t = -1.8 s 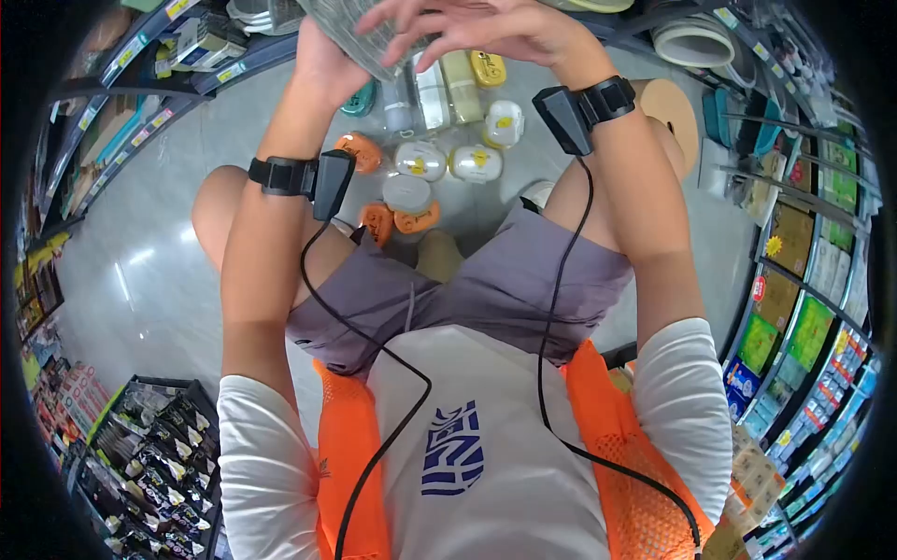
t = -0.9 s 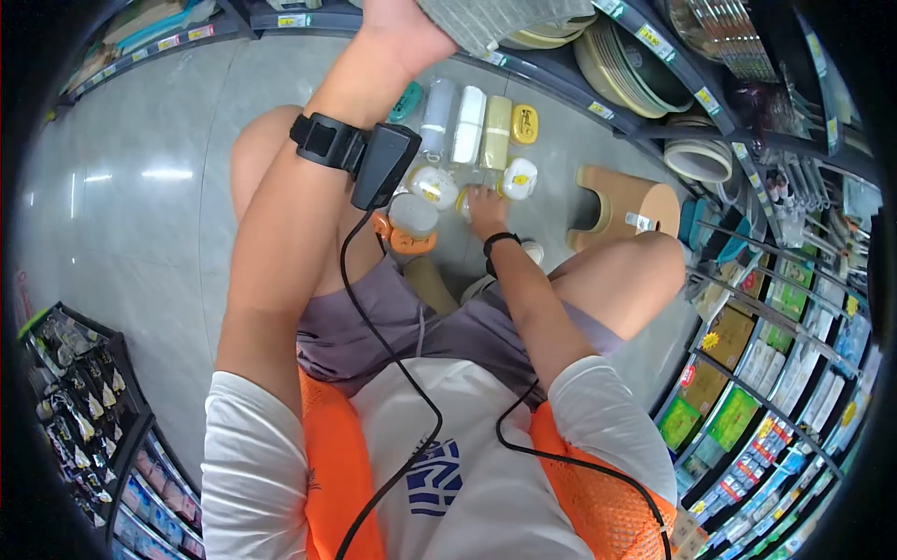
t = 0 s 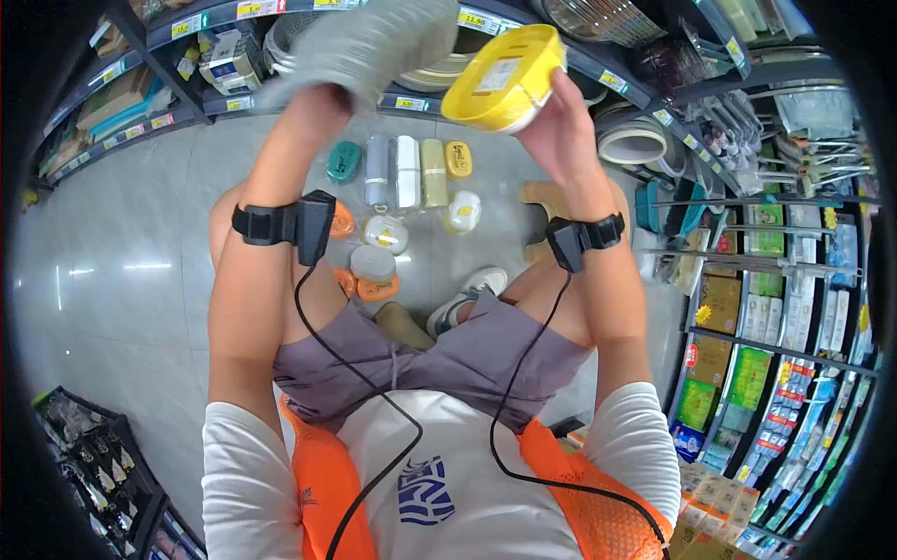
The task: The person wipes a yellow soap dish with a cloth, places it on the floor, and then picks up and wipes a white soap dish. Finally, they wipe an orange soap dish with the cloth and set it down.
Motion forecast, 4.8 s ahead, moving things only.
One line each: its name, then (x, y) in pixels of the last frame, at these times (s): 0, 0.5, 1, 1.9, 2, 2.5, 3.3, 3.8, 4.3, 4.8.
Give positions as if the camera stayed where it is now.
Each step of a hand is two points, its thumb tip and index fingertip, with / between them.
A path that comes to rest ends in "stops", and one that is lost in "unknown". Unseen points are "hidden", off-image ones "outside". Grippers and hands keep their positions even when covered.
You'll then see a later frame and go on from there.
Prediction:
gray striped cloth: (371, 45) (411, 80) (374, 63) (416, 80) (419, 84) (400, 69) (379, 59) (384, 72) stops
bright yellow soap dish with white lid: (505, 78) (460, 85) (435, 85) (489, 58) (500, 54) (447, 72) (438, 116) (465, 83) (466, 93) (436, 96)
left hand: (357, 45)/(376, 21) (435, 89)/(440, 69) (391, 66)/(408, 62) (434, 79)/(449, 81) (435, 85)/(449, 84) (412, 54)/(428, 53) (422, 56)/(420, 46) (425, 82)/(421, 64) (432, 88)/(431, 76) (413, 51)/(410, 50)
right hand: (554, 70)/(505, 49) (467, 65)/(449, 60) (418, 91)/(435, 49) (492, 51)/(492, 21) (517, 43)/(498, 20) (471, 57)/(454, 42) (427, 109)/(430, 62) (469, 65)/(469, 49) (469, 64)/(461, 55) (436, 93)/(451, 55)

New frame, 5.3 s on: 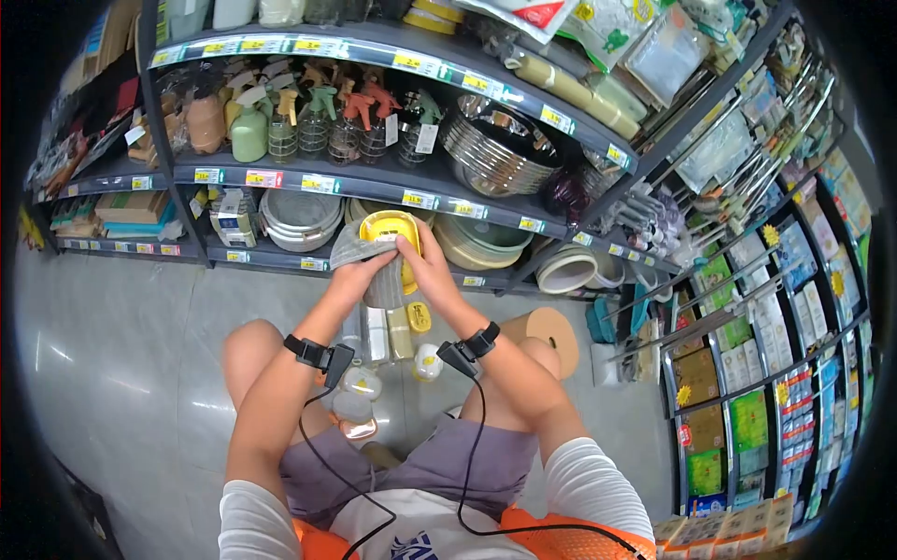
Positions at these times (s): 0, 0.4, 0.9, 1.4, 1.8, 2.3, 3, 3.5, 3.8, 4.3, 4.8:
gray striped cloth: (367, 255) (337, 234) (330, 221) (320, 218) (319, 218) (288, 220) (285, 203) hidden hidden hidden (298, 248)
bright yellow soap dish with white lid: (391, 241) (366, 228) (391, 11) (409, 30) (413, 27) (412, 22) hidden hidden hidden hidden hidden
white soap dish with pale yellow base: (352, 407) (352, 407) (352, 407) (352, 407) (352, 407) (352, 407) (352, 407) (352, 407) (352, 407) (348, 407) (333, 322)
left hand: (388, 249)/(386, 236) (312, 202)/(338, 202) (297, 192)/(316, 190) (290, 191)/(313, 189) (286, 191)/(308, 187) (263, 193)/(283, 188) (243, 191)/(274, 176) (238, 203)/(270, 181) (250, 207)/(285, 191) (249, 206)/(286, 187) (242, 202)/(277, 182)
right hand: (396, 240)/(403, 217) (370, 232)/(392, 188) (410, 28)/outside (409, 38)/(419, 11) (423, 38)/(437, 25) (417, 36)/(439, 33) (395, 58)/(391, 45) (353, 321)/(355, 307) (347, 410)/(346, 384) (356, 416)/(350, 398) (336, 325)/(341, 311)

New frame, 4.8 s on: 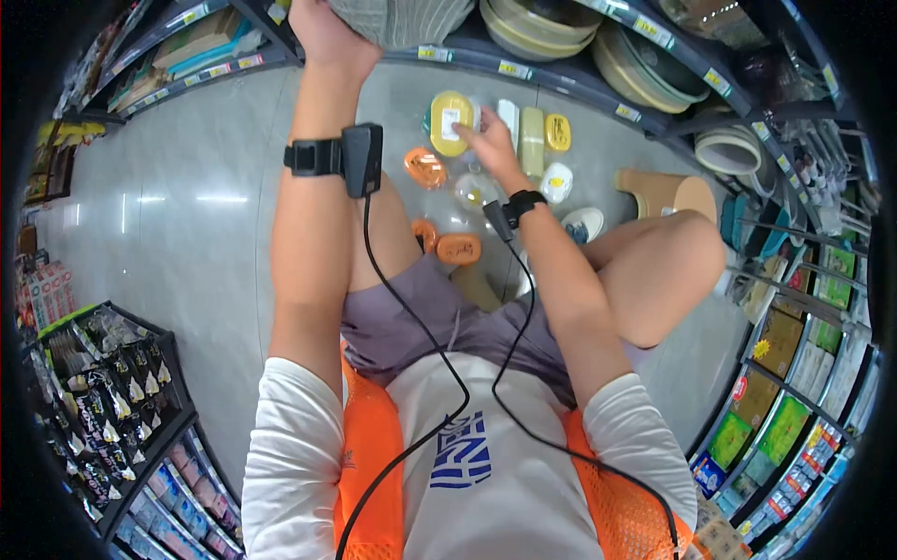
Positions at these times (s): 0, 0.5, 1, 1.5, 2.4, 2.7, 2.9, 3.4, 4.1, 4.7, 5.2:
gray striped cloth: (404, 20) outside outside outside outside outside outside outside outside outside outside
white soap dish with pale yellow base: (451, 122) outside outside outside outside outside outside outside outside outside outside
right hand: (455, 125)/(464, 109) outside outside outside outside outside outside outside outside outside outside

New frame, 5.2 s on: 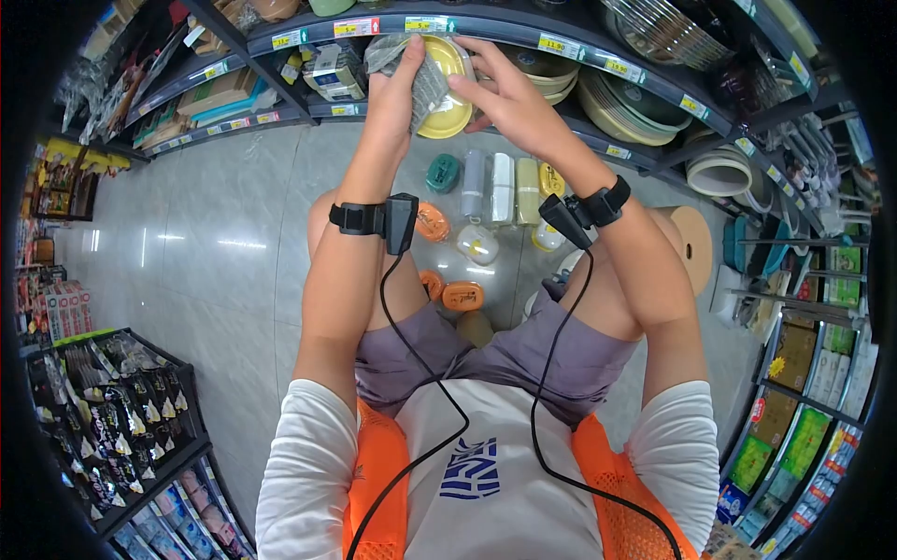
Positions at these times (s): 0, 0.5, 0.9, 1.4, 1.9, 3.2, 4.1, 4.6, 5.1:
gray striped cloth: (413, 77) (429, 68) (399, 59) (435, 67) (410, 58) (418, 47) (390, 68) stops
white soap dish with pale yellow base: (442, 87) (461, 62) (448, 92) (469, 65) (448, 70) (471, 61) outside hidden hidden
left hand: (417, 41)/(428, 40) (477, 79)/(451, 42) (443, 53)/(434, 41) (449, 65)/(442, 44) (388, 42)/(418, 45) (421, 51)/(440, 54) (356, 40)/(376, 32) (367, 33)/(393, 32) (367, 30)/(396, 32)
right hand: (453, 78)/(454, 48) (484, 52)/(481, 38) (444, 87)/(458, 51) (490, 45)/(481, 32) (446, 89)/(464, 37) (455, 102)/(480, 27) (505, 17)/outside unknown

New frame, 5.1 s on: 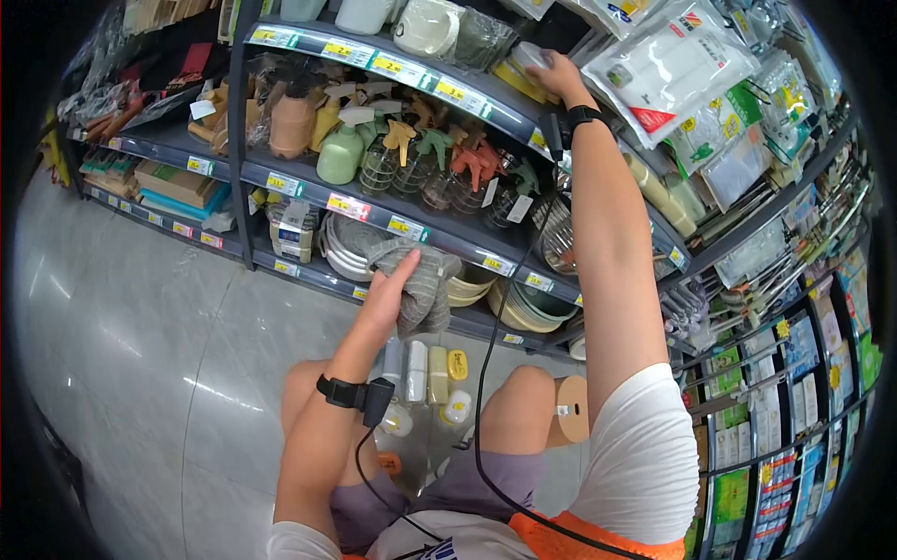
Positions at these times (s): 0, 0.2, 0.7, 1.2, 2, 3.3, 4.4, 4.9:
gray striped cloth: (419, 284) (416, 281) (418, 275) (425, 275) (453, 307) hidden hidden hidden
orange soap dish: (388, 463) (388, 463) (388, 463) (388, 463) (388, 463) (388, 463) (388, 463) (377, 446)
left hand: (412, 251)/(419, 252) (410, 249)/(415, 251) (402, 241)/(414, 244) (405, 240)/(424, 244) (456, 278)/(448, 278) (451, 269)/(470, 275) unknown
right hand: (525, 66)/(541, 48) (540, 65)/(540, 50) (528, 64)/(552, 42) (602, 435)/(592, 405) (637, 546)/outside (605, 524)/(603, 531) unknown

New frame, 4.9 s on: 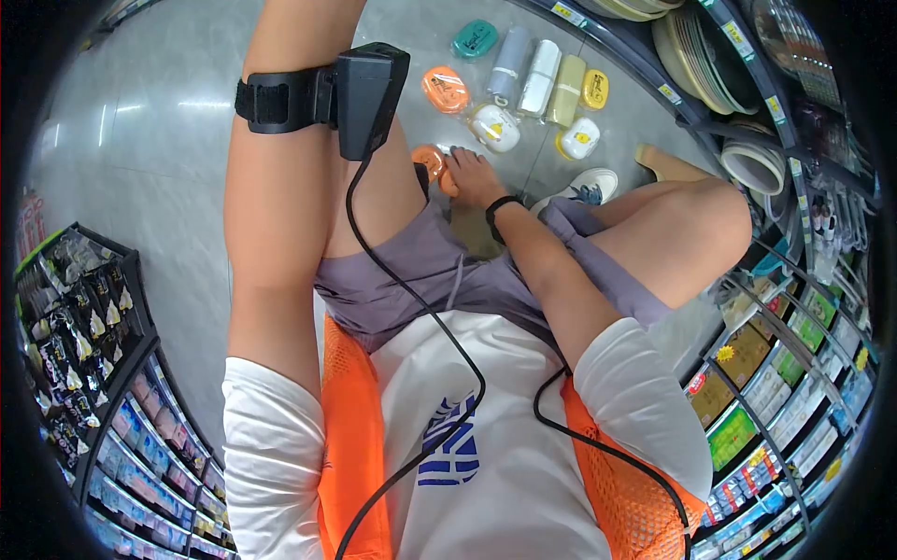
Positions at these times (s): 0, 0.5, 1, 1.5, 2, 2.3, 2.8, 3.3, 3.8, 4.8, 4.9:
orange soap dish: (459, 156) (444, 119) outside (727, 13) outside outside hidden hidden hidden hidden hidden

